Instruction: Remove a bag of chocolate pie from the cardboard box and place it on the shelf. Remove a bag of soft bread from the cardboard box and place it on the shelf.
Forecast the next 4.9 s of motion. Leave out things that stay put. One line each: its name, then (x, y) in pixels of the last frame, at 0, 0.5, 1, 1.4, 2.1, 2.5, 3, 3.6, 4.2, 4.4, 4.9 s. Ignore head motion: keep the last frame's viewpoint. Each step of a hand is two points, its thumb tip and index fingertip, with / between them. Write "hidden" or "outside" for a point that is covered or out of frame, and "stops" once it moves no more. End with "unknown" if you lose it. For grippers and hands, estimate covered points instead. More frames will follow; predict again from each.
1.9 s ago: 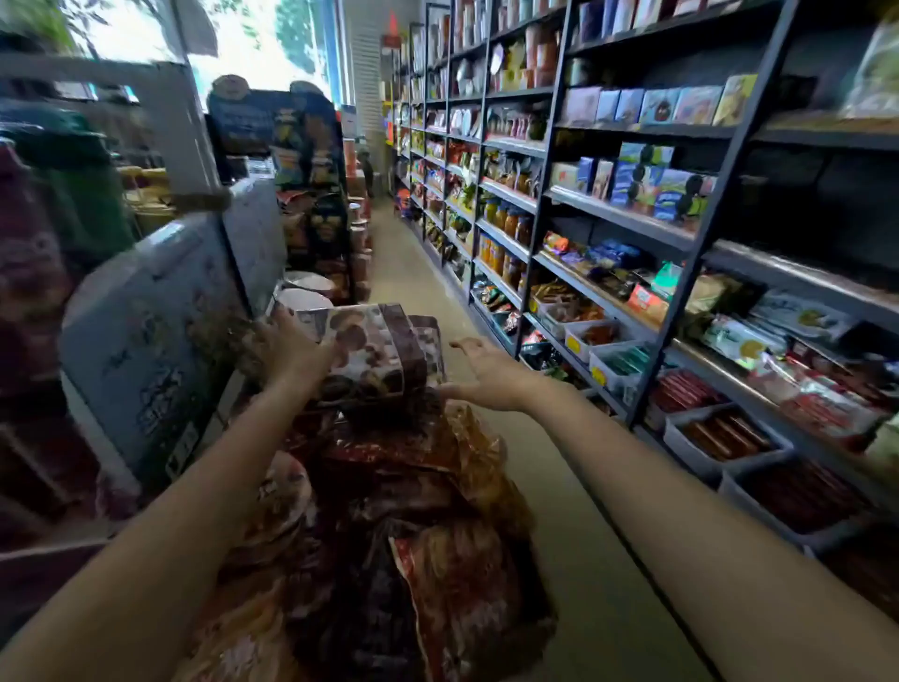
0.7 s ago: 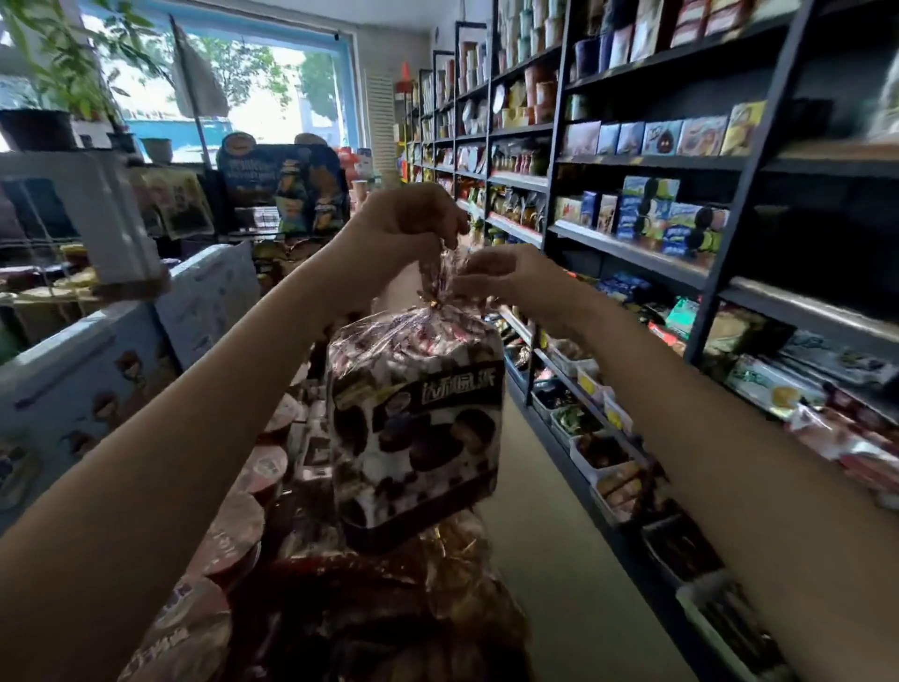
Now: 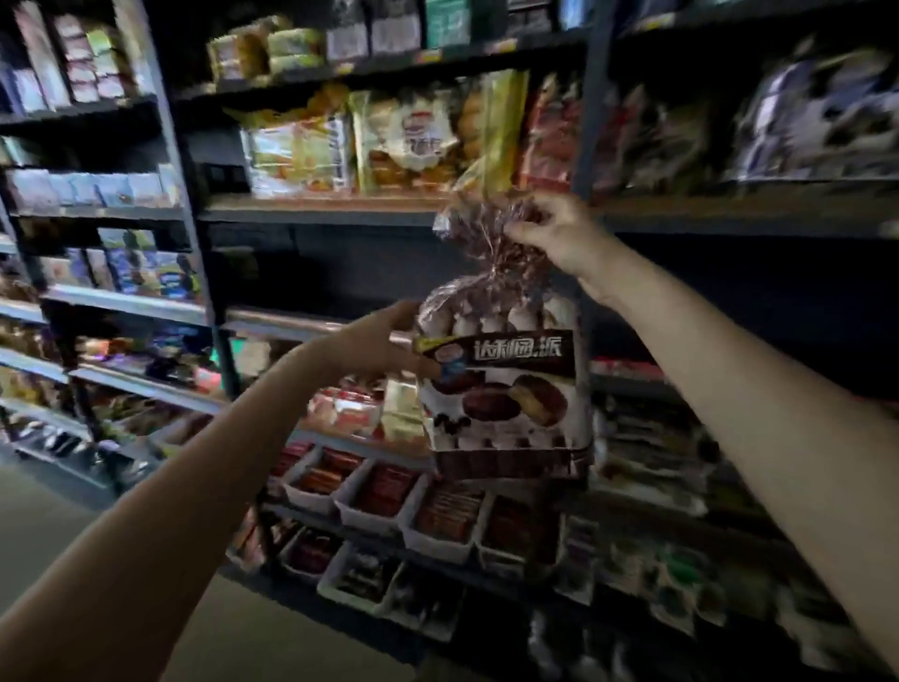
brown and white chocolate pie bag: (506, 387) outside outside outside outside outside hidden hidden hidden hidden hidden
golden soft bread bag: outside outside outside outside outside outside outside outside outside outside (147, 494)
left hand: (439, 374)/(439, 315) (863, 340)/(842, 296) outside outside outside outside (780, 388)/(754, 369) outside outside outside (91, 397)/(104, 405)
right hand: (499, 226)/(496, 213) outside outside outside outside outside (797, 367)/(770, 351) outside outside outside (179, 482)/(179, 464)

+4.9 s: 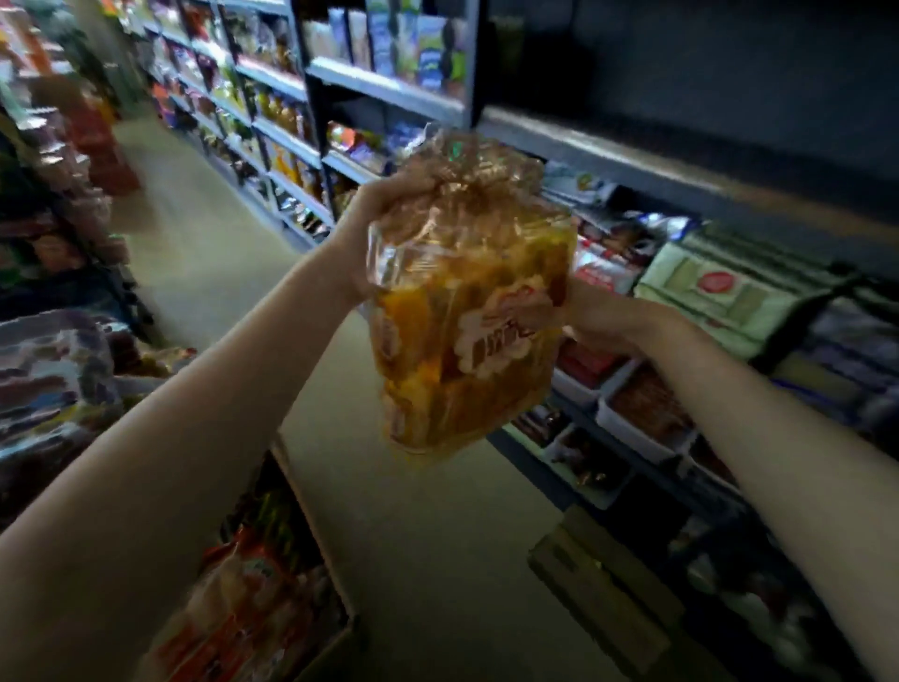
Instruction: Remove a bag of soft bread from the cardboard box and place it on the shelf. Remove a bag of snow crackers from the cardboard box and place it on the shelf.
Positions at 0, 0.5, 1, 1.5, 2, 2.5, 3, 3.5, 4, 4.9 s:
golden soft bread bag: (471, 323) outside outside outside outside outside outside stops
red-edged snow cracker bag: (239, 619) (239, 619) (239, 619) (239, 619) (239, 619) (239, 619) (239, 619) (239, 619) (218, 670) (554, 236)
left hand: (442, 186)/(463, 202) outside outside outside outside outside outside (509, 499)/(492, 467) outside/(71, 642) (473, 287)/(453, 263)
right hand: (504, 321)/(491, 295) outside unknown

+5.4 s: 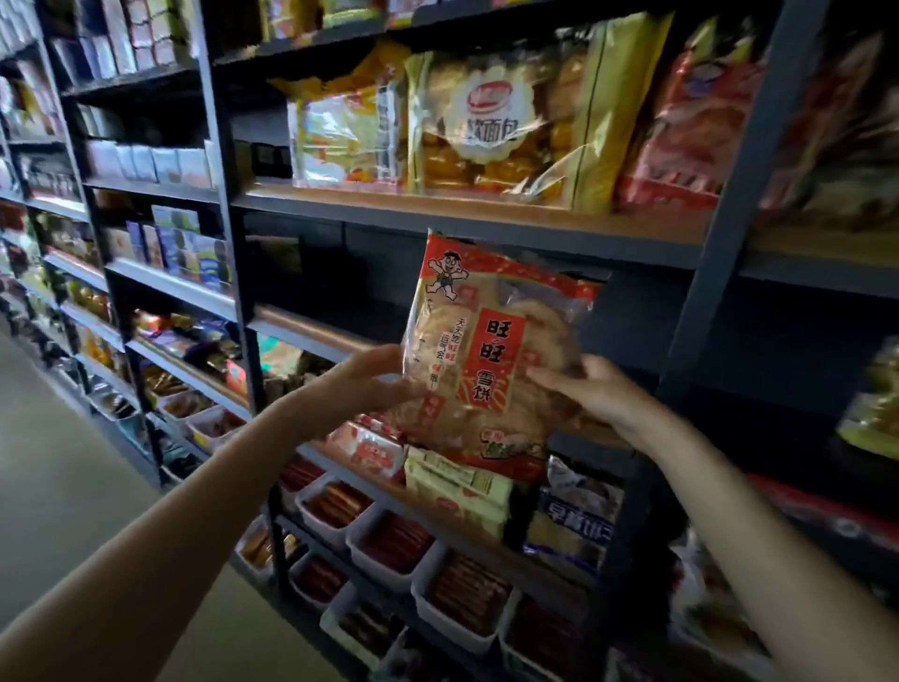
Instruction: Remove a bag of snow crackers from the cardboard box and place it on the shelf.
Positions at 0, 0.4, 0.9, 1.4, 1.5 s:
red-edged snow cracker bag: (492, 359) (590, 324) outside (815, 363) (779, 354)
left hand: (424, 387)/(435, 371) (528, 356)/(529, 324) (839, 422)/outside (764, 395)/(724, 355) (756, 398)/(739, 352)
right hand: (518, 369)/(532, 361) (625, 350)/(646, 329) outside/(865, 365) (842, 368)/(862, 382) (813, 363)/(815, 373)

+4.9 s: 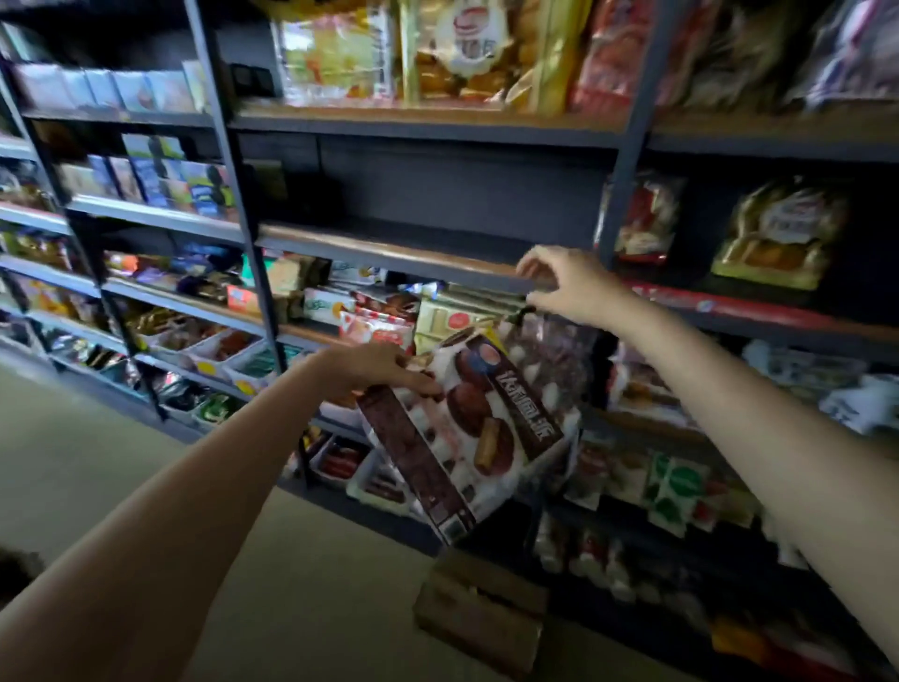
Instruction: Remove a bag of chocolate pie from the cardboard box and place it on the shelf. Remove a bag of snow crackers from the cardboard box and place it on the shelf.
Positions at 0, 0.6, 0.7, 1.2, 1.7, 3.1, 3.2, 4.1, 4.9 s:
brown and white chocolate pie bag: (475, 422) outside outside outside outside hidden hidden hidden hidden
red-edged snow cracker bag: hidden hidden hidden hidden hidden hidden hidden outside (37, 378)
left hand: (445, 389)/(425, 385) (880, 313)/(835, 290) outside outside outside (641, 339)/(615, 324) (543, 384)/(518, 369) outside outside
right hand: (525, 298)/(518, 277) outside outside outside outside (660, 321)/(647, 310) (569, 358)/(554, 342) outside (121, 374)/(108, 360)

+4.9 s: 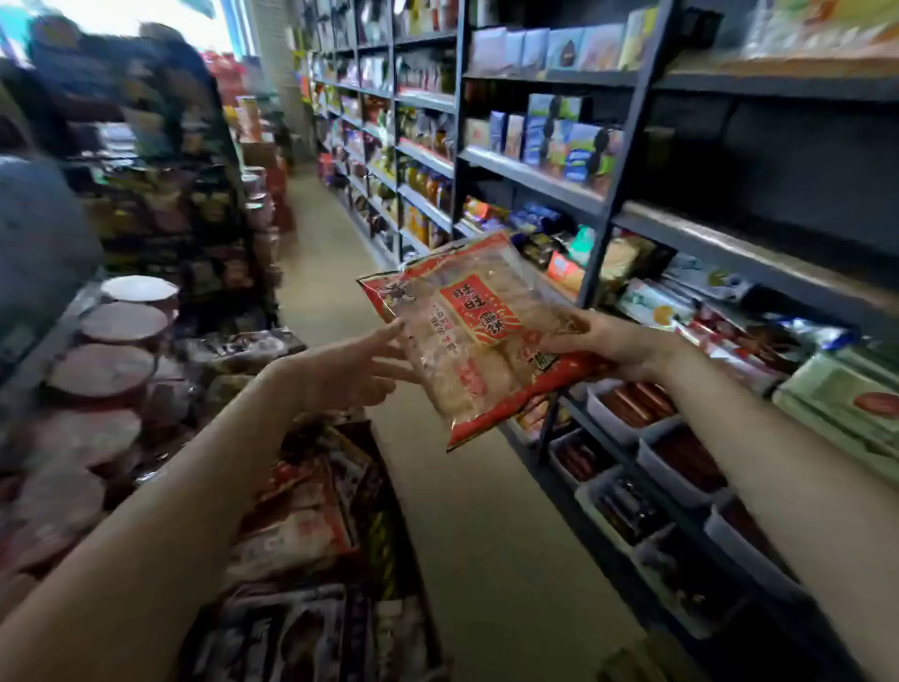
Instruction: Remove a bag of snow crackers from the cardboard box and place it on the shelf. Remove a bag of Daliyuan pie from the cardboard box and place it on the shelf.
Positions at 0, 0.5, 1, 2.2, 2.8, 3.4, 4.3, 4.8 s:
red-edged snow cracker bag: (480, 330) outside hidden outside outside stops
yellow and red Daliyuan pie bag: (287, 395) (287, 395) (287, 395) (287, 395) (287, 395) (287, 395) (283, 361) (497, 342)
left hand: (417, 324)/(417, 365) outside outside outside outside (302, 513)/(282, 500) (220, 421)/(192, 416) (450, 320)/(431, 309)
right hand: (537, 352)/(519, 327) outside unknown

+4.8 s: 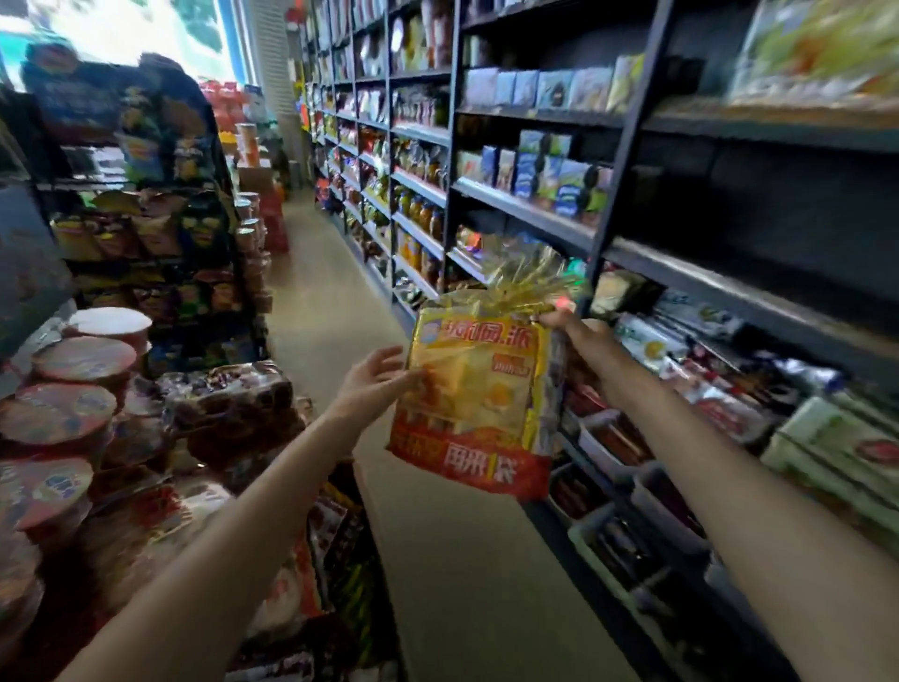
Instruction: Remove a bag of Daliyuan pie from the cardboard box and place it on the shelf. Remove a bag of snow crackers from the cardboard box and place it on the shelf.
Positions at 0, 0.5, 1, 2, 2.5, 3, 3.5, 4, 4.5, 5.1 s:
yellow and red Daliyuan pie bag: (480, 394) outside hidden hidden hidden hidden hidden hidden hidden hidden
red-edged snow cracker bag: (152, 532) (152, 532) (152, 532) (152, 532) (152, 532) (152, 532) (152, 532) (152, 532) (152, 532) (190, 519)
left hand: (431, 368)/(412, 353) outside unknown
right hand: (530, 311)/(535, 328) outside unknown

